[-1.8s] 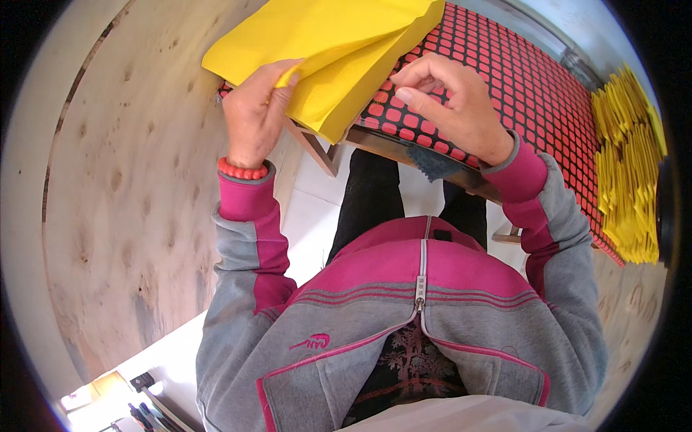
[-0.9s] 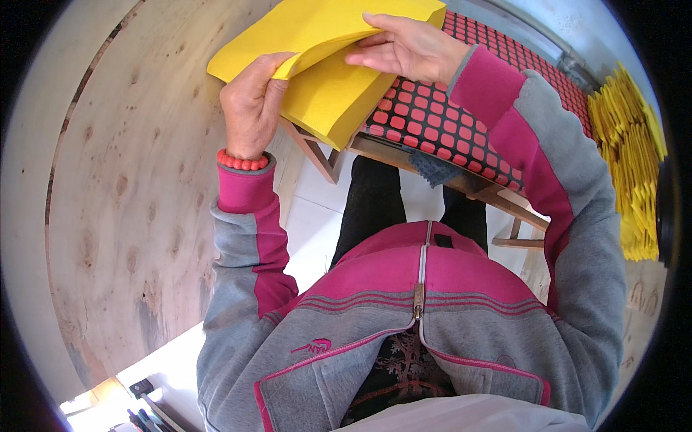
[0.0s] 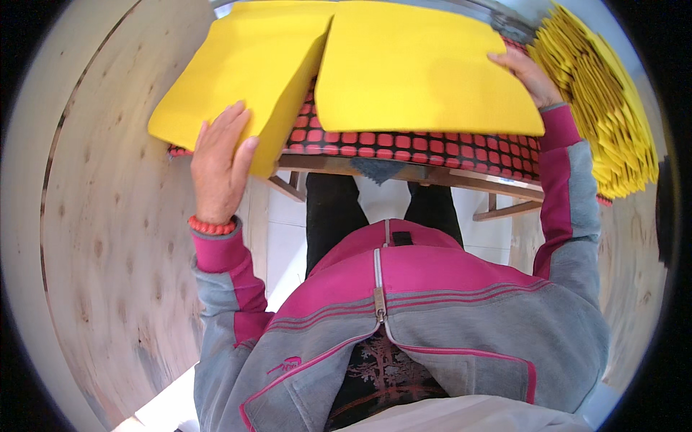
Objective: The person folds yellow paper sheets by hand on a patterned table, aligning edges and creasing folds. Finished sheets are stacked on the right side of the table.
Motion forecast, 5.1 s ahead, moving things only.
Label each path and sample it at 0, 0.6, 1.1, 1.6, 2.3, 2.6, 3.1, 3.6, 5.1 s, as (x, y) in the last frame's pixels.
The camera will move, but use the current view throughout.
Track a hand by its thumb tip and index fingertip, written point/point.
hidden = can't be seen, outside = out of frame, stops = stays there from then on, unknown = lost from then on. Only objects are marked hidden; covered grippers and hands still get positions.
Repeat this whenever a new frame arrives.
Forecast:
thin bunch of yellow paper sheets: (422, 70) (457, 96) (447, 95) (455, 100) (456, 94) (460, 94) (463, 90) (467, 84) (471, 90)
left hand: (250, 140)/(245, 116) (436, 57)/(432, 45) (438, 77)/(424, 44) (440, 84)/(431, 53) (437, 84)/(427, 54) stops
right hand: (491, 55)/(474, 53) (503, 96)/(489, 88) (490, 46)/(482, 52) (480, 46)/(484, 42) (493, 54)/(491, 61) (489, 54)/(492, 53) (508, 67)/(505, 73) (524, 76)/(517, 85) (512, 54)/(516, 65)

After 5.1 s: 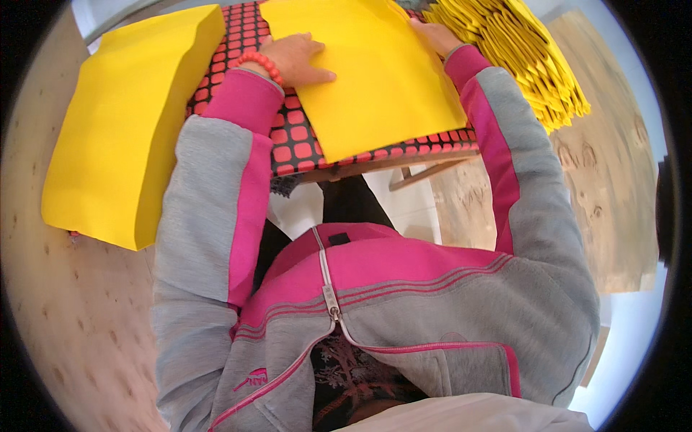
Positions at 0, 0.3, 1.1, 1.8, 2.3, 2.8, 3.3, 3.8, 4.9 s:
thin bunch of yellow paper sheets: (365, 70) (367, 72) (370, 71) (366, 52) (330, 64) (365, 97) (354, 93) (354, 81) (355, 78)
left hand: (330, 78)/(315, 47) (331, 72)/(314, 45) (329, 75)/(312, 49) (307, 48)/(294, 23) (382, 133)/(367, 91) (331, 137)/(330, 135) (278, 153)/(295, 132) (244, 105)/(245, 95) (236, 96)/(228, 98)
right hand: (406, 24)/(411, 33) (435, 58)/(427, 70) (409, 36)/(414, 44) (403, 23)/(398, 27) (398, 67)/(388, 64) (410, 171)/(396, 172) (435, 148)/(429, 128) (451, 100)/(440, 91) (437, 86)/(439, 77)

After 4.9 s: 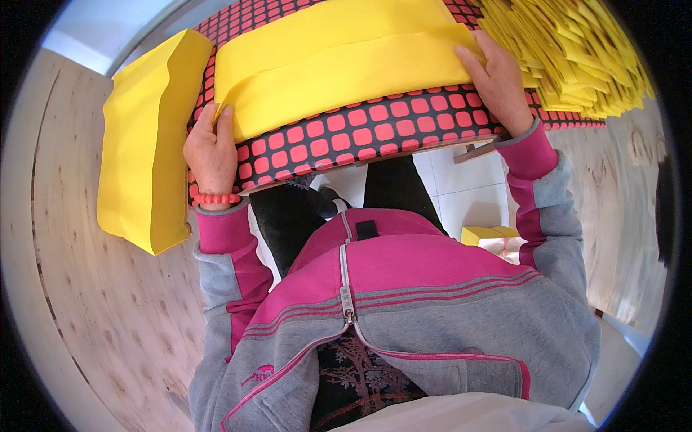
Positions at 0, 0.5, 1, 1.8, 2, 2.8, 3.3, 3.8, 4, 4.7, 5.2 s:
thin bunch of yellow paper sheets: (344, 59) (333, 61) (336, 63) (326, 60) (326, 58) (342, 65) (329, 60) (325, 66) (326, 62) (328, 69) (323, 52)
left hand: (226, 109)/(224, 110) (228, 106)/(223, 107) (224, 112)/(213, 105) (383, 118)/(360, 71) (384, 120)/(358, 70) (300, 133)/(279, 89) (365, 133)/(352, 82) (263, 153)/(229, 119) (260, 150)/(222, 124) (329, 114)/(323, 87) (311, 101)/(321, 81)
right hand: (459, 50)/(463, 37) (456, 41)/(459, 21) (457, 41)/(461, 21) (458, 39)/(465, 24) (463, 40)/(471, 23) (410, 118)/(438, 70) (377, 123)/(378, 80) (449, 109)/(462, 72) (473, 97)/(488, 69) (481, 99)/(492, 73) (437, 78)/(422, 46)

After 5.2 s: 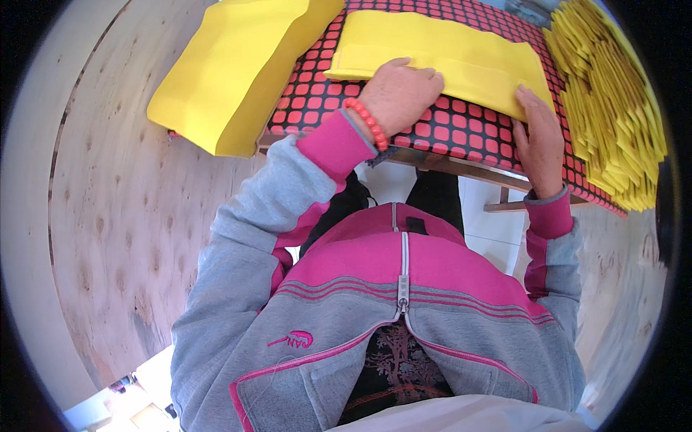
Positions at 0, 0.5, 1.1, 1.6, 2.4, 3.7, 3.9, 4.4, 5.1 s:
thin bunch of yellow paper sheets: (446, 59) (476, 101) (458, 129) (436, 144) (466, 113) (453, 92) stops
left hand: (420, 93)/(434, 81) (397, 75)/(407, 55) (433, 168)/(446, 165) (363, 162)/(385, 147) (418, 128)/(416, 95) (337, 74)/(335, 68) (333, 74)/(328, 72) (331, 72)/(324, 62) (476, 113)/(470, 78)
right hand: (519, 121)/(519, 92) (485, 188)/(490, 181) (443, 226)/(454, 206) (481, 157)/(480, 126) (434, 143)/(436, 138) (544, 121)/(543, 110) (541, 118)/(544, 115) (542, 113)/(549, 104) (542, 114)/(550, 105)

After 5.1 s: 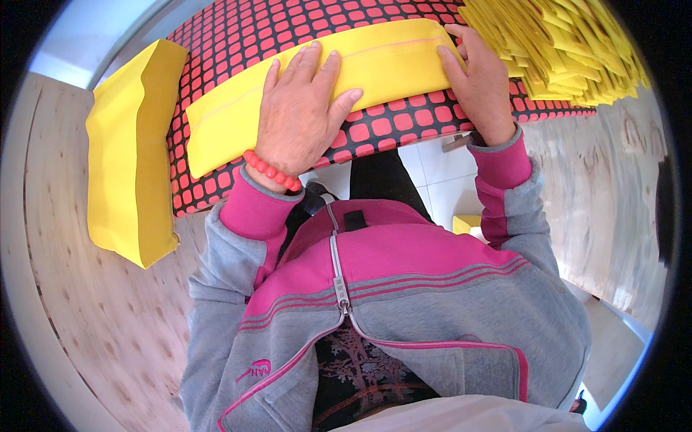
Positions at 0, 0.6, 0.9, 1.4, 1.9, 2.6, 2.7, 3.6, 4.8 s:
thin bunch of yellow paper sheets: (322, 81) (329, 82) (328, 82) (328, 83) (309, 90) (303, 93) (304, 93) (312, 89) (327, 84)
left hand: (354, 92)/(332, 55) (348, 92)/(343, 57) (353, 95)/(341, 56) (351, 94)/(340, 58) (353, 93)/(343, 58) (259, 157)/(236, 155) (260, 164)/(234, 152) (280, 94)/(247, 65) (247, 122)/(215, 95)
right hand: (441, 49)/(449, 32) (359, 111)/(370, 80) (385, 122)/(400, 94) (380, 124)/(392, 93) (373, 65)/(371, 35) (367, 80)/(374, 35) (366, 82)/(374, 35) (360, 86)/(371, 35) (418, 36)/(417, 13)

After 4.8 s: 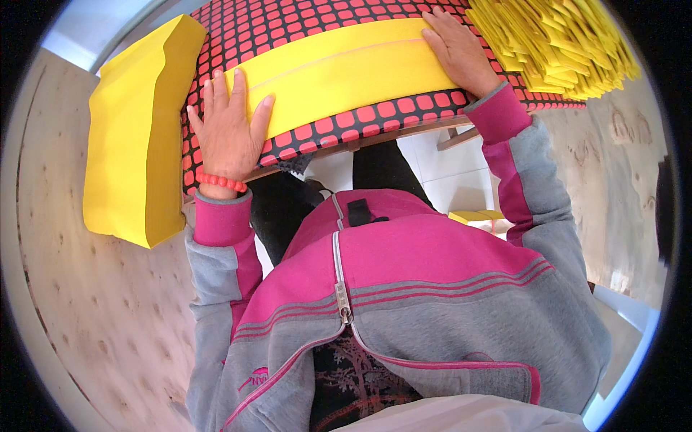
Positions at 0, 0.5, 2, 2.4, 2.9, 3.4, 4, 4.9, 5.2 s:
thin bunch of yellow paper sheets: (346, 70) (324, 75) (343, 78) (357, 123) (378, 128) (324, 28) (320, 29) (306, 58) (306, 55)
left hand: (266, 101)/(235, 74) (398, 73)/(370, 34) (317, 174)/(327, 158) (346, 140)/(371, 129) (351, 136)/(361, 110) outside (304, 34)/(306, 19) (261, 106)/(245, 89) (316, 120)/(304, 74)
right hand: (429, 34)/(427, 13) (427, 34)/(423, 16) (426, 46)/(432, 25) (452, 123)/(457, 126) (343, 60)/(328, 85) unknown

